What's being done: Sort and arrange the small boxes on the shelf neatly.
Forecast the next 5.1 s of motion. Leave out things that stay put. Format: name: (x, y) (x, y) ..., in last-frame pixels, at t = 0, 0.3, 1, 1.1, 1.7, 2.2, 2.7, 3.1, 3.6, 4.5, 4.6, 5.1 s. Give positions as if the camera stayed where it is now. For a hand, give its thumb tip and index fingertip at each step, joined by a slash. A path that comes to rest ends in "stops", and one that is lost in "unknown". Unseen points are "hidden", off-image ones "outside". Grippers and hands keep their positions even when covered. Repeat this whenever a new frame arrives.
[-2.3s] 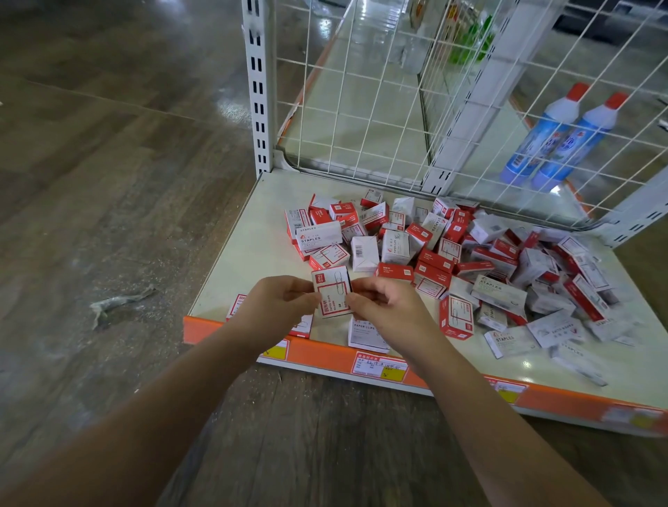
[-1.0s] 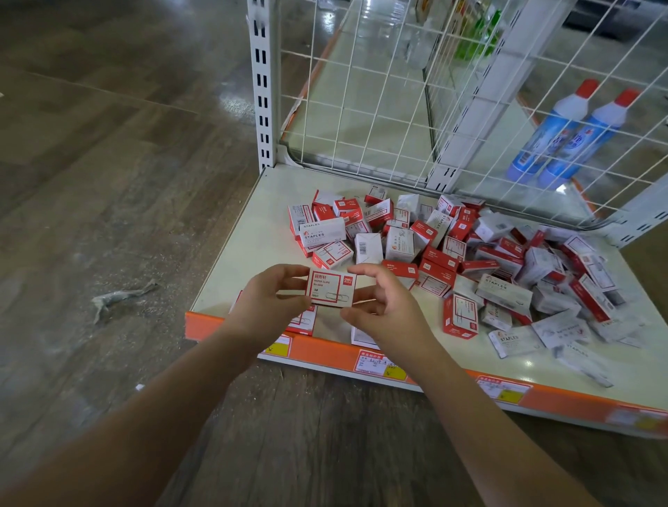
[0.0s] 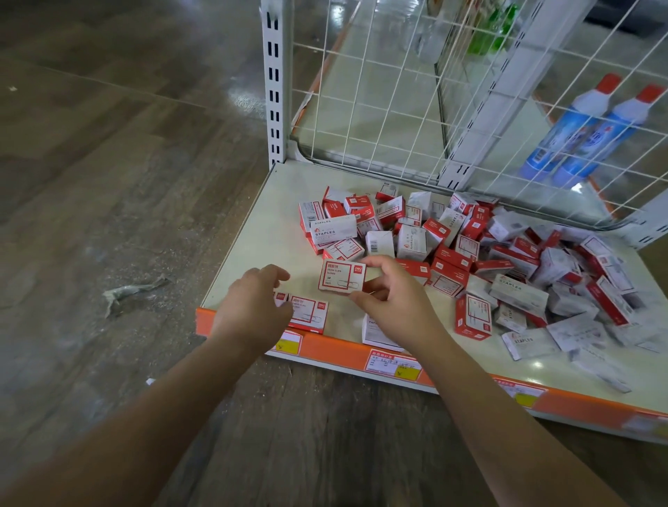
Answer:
red and white small box: (342, 277) (309, 275) (273, 263) (273, 263) (258, 263) (258, 264) (258, 264) (276, 268) stops
red and white small box: (344, 251) (344, 251) (344, 251) (344, 251) (344, 251) (344, 251) (344, 251) (344, 251) (341, 254) (326, 265) (326, 266) (346, 269)
left hand: (289, 294)/(287, 266) (269, 293)/(264, 270) (275, 290)/(272, 276) (275, 290)/(272, 276) (276, 290)/(281, 275) (274, 291)/(279, 278) (276, 293)/(281, 279) (278, 290)/(283, 271) (300, 283)/(300, 264) (297, 283)/(297, 262) (297, 284)/(297, 263) (307, 274)/(304, 257)
right hand: (349, 289)/(354, 258) (324, 285)/(330, 255) (311, 261)/(311, 246) (307, 265)/(305, 250) (287, 270)/(284, 256) (285, 268)/(283, 255) (286, 269)/(284, 255) (309, 265)/(304, 251) (345, 259)/(343, 245) (329, 270)/(335, 252) (329, 273)/(336, 255) (356, 276)/(355, 249)

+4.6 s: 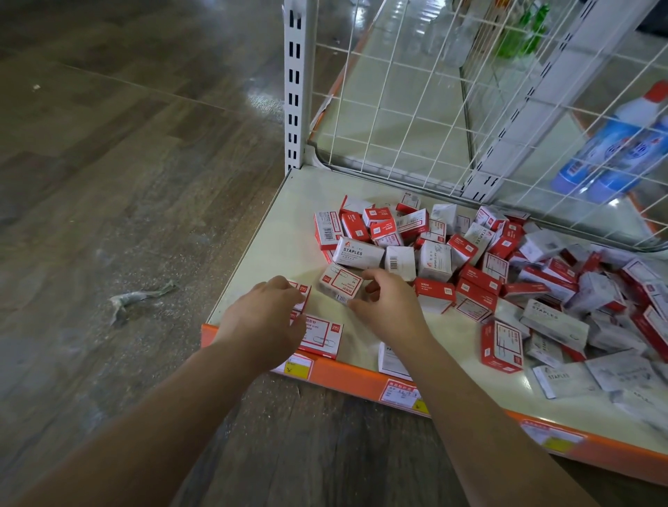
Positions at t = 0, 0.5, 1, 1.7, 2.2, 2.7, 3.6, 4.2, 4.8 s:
red and white small box: (341, 282) (365, 291) (365, 295) (373, 335) (368, 297) (368, 299) (365, 306) (347, 295) (334, 297)
left hand: (309, 303)/(310, 279) (322, 294)/(318, 274) (338, 289)/(345, 310) (351, 314)/(348, 296) (350, 314)/(350, 300) (337, 299)/(340, 285) (329, 299)/(338, 280) (298, 302)/(302, 275) (308, 306)/(307, 275)
right hand: (345, 291)/(353, 271) (374, 297)/(374, 266) (373, 309)/(376, 269) (375, 308)/(363, 286) (386, 282)/(386, 257) (372, 307)/(379, 270) (370, 312)/(373, 273) (352, 296)/(363, 275) (349, 288)/(353, 271)

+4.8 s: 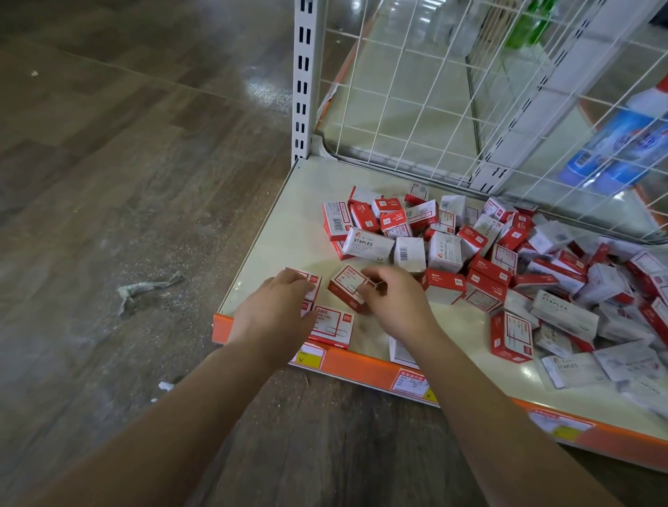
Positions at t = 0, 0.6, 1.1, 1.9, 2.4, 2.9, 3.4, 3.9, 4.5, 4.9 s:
red and white small box: (351, 286) (334, 293) stops
red and white small box: (444, 286) (444, 286) (444, 286) (440, 285) (432, 290) (435, 292) (421, 299) (409, 295) (415, 301) (413, 300)
left hand: (320, 296)/(318, 266) (324, 294)/(331, 264) (324, 299)/(331, 270) (393, 317)/(397, 298) (417, 335)/(417, 314) (410, 322)/(410, 300) (409, 274)/(395, 287) (394, 285)/(398, 305) (395, 302)/(399, 293) (396, 305)/(394, 289)
right hand: (360, 279)/(363, 262) (345, 288)/(337, 269) (350, 288)/(336, 270) (462, 293)/(455, 271) (449, 291)/(449, 271) (448, 294)/(446, 281) (442, 308)/(438, 284) (438, 315)/(435, 280) (435, 325)/(434, 282) (440, 315)/(435, 274)

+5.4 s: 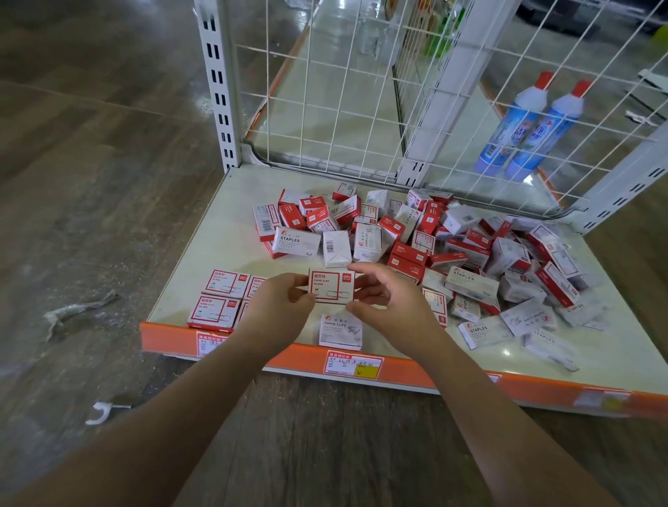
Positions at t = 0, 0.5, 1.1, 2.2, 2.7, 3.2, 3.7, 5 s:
red and white small box: (331, 285) (309, 270) (261, 258) (241, 260) stops
white staples box: (296, 241) (296, 241) (296, 241) (296, 241) (296, 241) (296, 241) (296, 241) (293, 255)
left hand: (313, 287)/(315, 274) (242, 289)/(247, 269) (230, 279)/(240, 265) (227, 276)/(237, 267) (228, 277)/(240, 267) (228, 279)/(239, 267) (229, 279)/(239, 268) (276, 272)/(279, 261)
right hand: (346, 302)/(343, 265) (315, 278)/(317, 251) (264, 262)/(267, 242) (252, 255)/(247, 240) (251, 255)/(245, 242) (249, 257)/(243, 243) (251, 256)/(244, 241) (308, 249)/(304, 236)

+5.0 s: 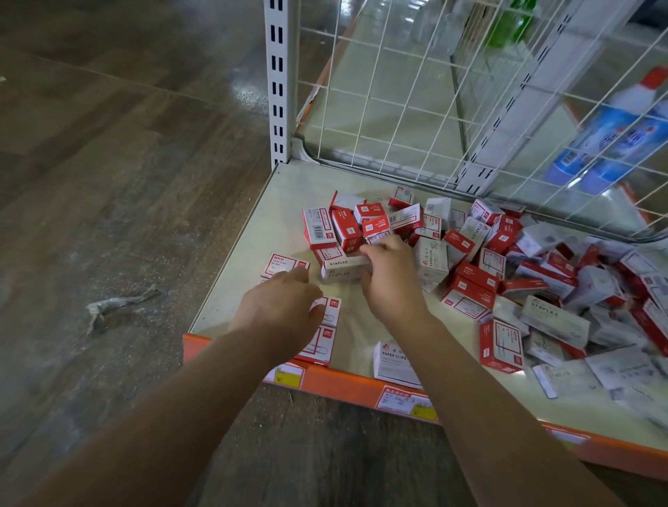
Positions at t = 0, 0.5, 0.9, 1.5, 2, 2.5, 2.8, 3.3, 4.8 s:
white staples box: (345, 268) (364, 268) (383, 288) (392, 305) (386, 313) (403, 311) (420, 309) (555, 362) (667, 431)
left hand: (331, 290)/(332, 275) (325, 305)/(327, 281) (339, 295)/(330, 265) (357, 305)/(365, 313) (352, 312)/(357, 303) (368, 310)/(369, 301) (373, 301)/(375, 286) (462, 326)/(461, 311) (653, 422)/(643, 395)
right hand: (364, 263)/(358, 247) (380, 265)/(375, 256) (401, 277)/(395, 267) (403, 305)/(408, 274) (406, 332)/(401, 287) (428, 327)/(420, 284) (447, 330)/(440, 288) (589, 381)/(577, 337) outside

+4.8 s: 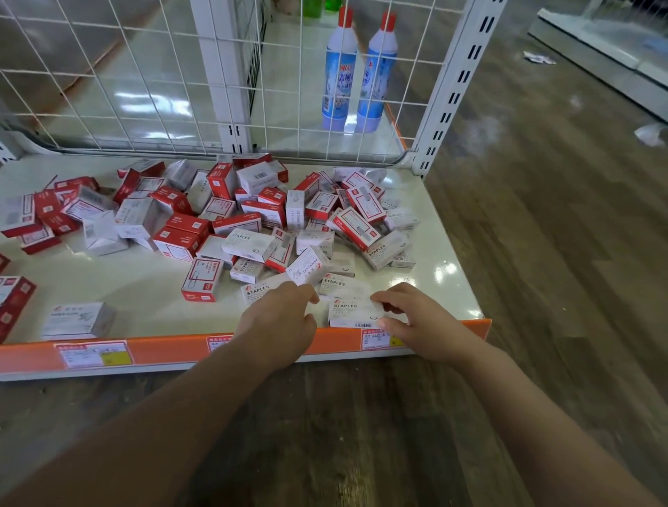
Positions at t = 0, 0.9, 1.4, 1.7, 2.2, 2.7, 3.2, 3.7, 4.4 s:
white staples box: (342, 285) (342, 285) (342, 285) (347, 282) (353, 278) (359, 290) (357, 292) (363, 294) (412, 299)
left hand: (312, 305)/(319, 286) (342, 308)/(349, 288) (336, 301)/(340, 285) (330, 306)/(334, 288) (328, 307)/(328, 288) (337, 285)/(334, 272) (333, 299)/(331, 283) (336, 300)/(335, 277) (374, 320)/(379, 291)
right hand: (374, 314)/(365, 288) (383, 300)/(371, 286) (368, 282)/(371, 259) (356, 288)/(358, 261) (363, 285)/(363, 258) (371, 305)/(371, 271) (376, 307)/(371, 267) (383, 303)/(375, 268) (436, 306)/(426, 277)

